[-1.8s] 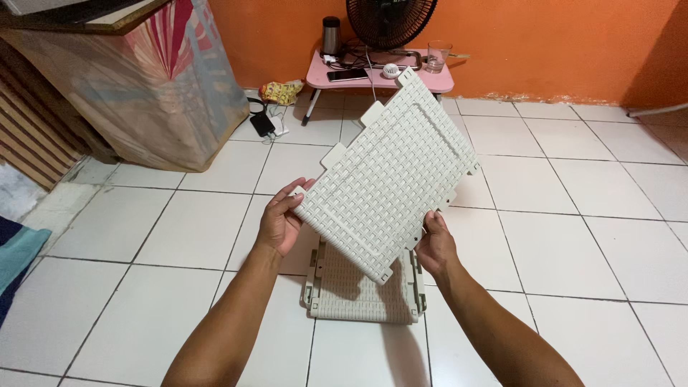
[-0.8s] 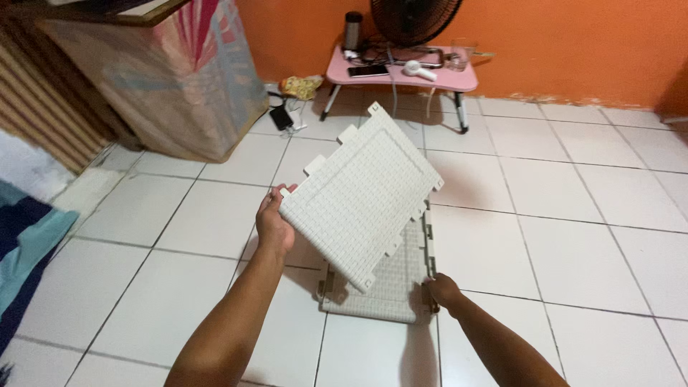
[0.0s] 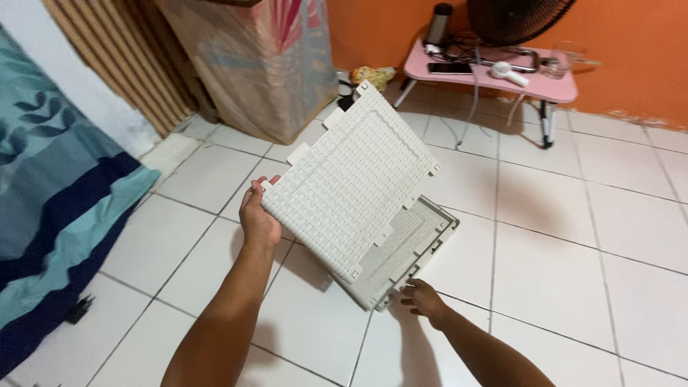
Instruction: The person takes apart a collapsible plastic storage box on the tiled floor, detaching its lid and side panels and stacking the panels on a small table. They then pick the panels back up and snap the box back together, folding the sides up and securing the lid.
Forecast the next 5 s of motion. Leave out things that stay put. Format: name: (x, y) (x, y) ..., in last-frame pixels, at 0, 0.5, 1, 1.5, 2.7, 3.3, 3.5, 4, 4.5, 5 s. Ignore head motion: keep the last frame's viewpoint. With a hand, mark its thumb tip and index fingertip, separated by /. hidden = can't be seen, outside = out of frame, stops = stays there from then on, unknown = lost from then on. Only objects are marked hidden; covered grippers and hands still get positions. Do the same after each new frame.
cream woven-pattern plastic side panel: (350, 183) (346, 204) (353, 219) (343, 209) (380, 223) (386, 226) (387, 227) (393, 230) stops
cream plastic box base: (400, 263) (369, 191) stops
left hand: (251, 180)/(264, 177) (268, 180)/(275, 178) (271, 174)/(280, 171) (258, 164)/(263, 162) (302, 206)/(299, 211) (321, 214)/(312, 219) (328, 216)/(320, 220) (342, 223)/(337, 223) (349, 226)/(345, 227) (349, 228)/(345, 225)
right hand: (405, 288)/(409, 280) (393, 203)/(403, 197) (406, 167)/(427, 162) (393, 161)/(403, 154) (438, 176)/(448, 162) (439, 186)/(446, 172) (439, 187)/(447, 173) (446, 190)/(452, 175) stops

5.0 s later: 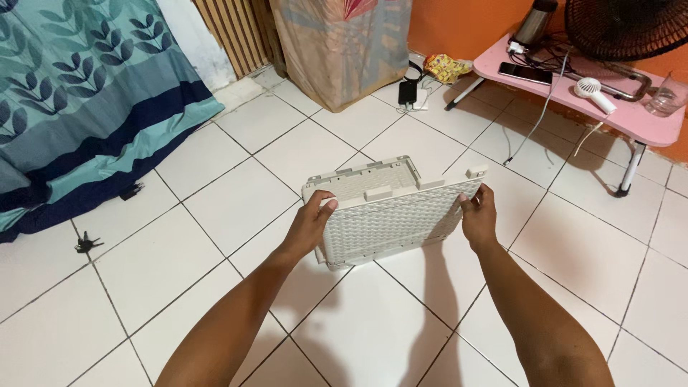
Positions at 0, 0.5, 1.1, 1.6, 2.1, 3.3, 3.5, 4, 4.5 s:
cream woven-pattern plastic side panel: (393, 223) (395, 223) (395, 225) (425, 209) (409, 203) (432, 171) stops
cream woven-pattern plastic side panel: (361, 183) (361, 183) (361, 183) (356, 198) (352, 206) (392, 237) (392, 237) (397, 238) (395, 221)
cream plastic box base: (360, 173) (360, 173) (360, 173) (358, 202) (349, 211) (389, 248) (387, 254) stops
left hand: (334, 203)/(334, 200) (336, 205)/(338, 207) (337, 211)/(341, 212) (380, 216)/(376, 212) (406, 235)/(402, 211) (372, 239)/(372, 207) (366, 233)/(365, 203) (354, 230)/(354, 207) (335, 231)/(330, 213)
right hand: (461, 196)/(474, 183) (463, 192)/(477, 185) (456, 181)/(475, 184) (394, 193)/(426, 190) (404, 202)/(425, 180) (493, 196)/(495, 162) (477, 219)/(493, 202) (424, 271)/(430, 286) (418, 234)/(419, 229)

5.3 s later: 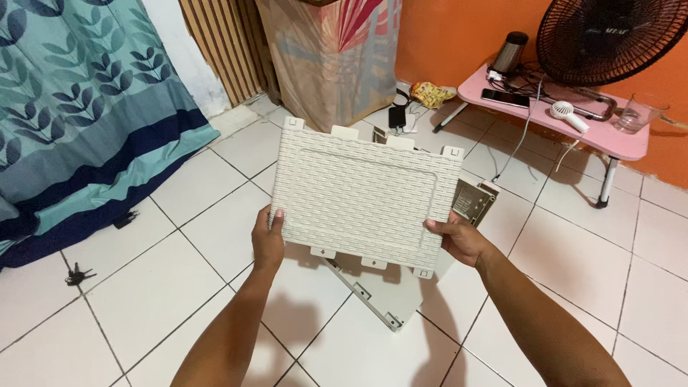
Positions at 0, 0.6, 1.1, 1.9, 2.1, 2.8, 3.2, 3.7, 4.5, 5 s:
cream woven-pattern plastic side panel: (363, 199) (370, 196) (416, 203) (418, 211) (416, 216) (399, 242) (398, 247) (399, 250) (398, 260) (398, 261)
cream plastic box base: (385, 290) (385, 290) (380, 273) (399, 286) stops
left hand: (280, 210)/(278, 204) (283, 206)/(280, 199) (338, 256)/(329, 241) (389, 281)/(383, 274) (355, 244)/(342, 240) (335, 225)/(329, 213) (336, 227)/(329, 215) (336, 227)/(328, 217) (336, 200)/(323, 203) (336, 203)/(321, 206)
right hand: (425, 222)/(420, 205) (431, 220)/(425, 205) (474, 204)/(467, 204) (474, 217)/(469, 218) (475, 218)/(468, 218) (459, 264)/(457, 256) (459, 274)/(455, 265) (460, 277)/(454, 267) (471, 246)/(455, 242) (463, 243)/(452, 245)

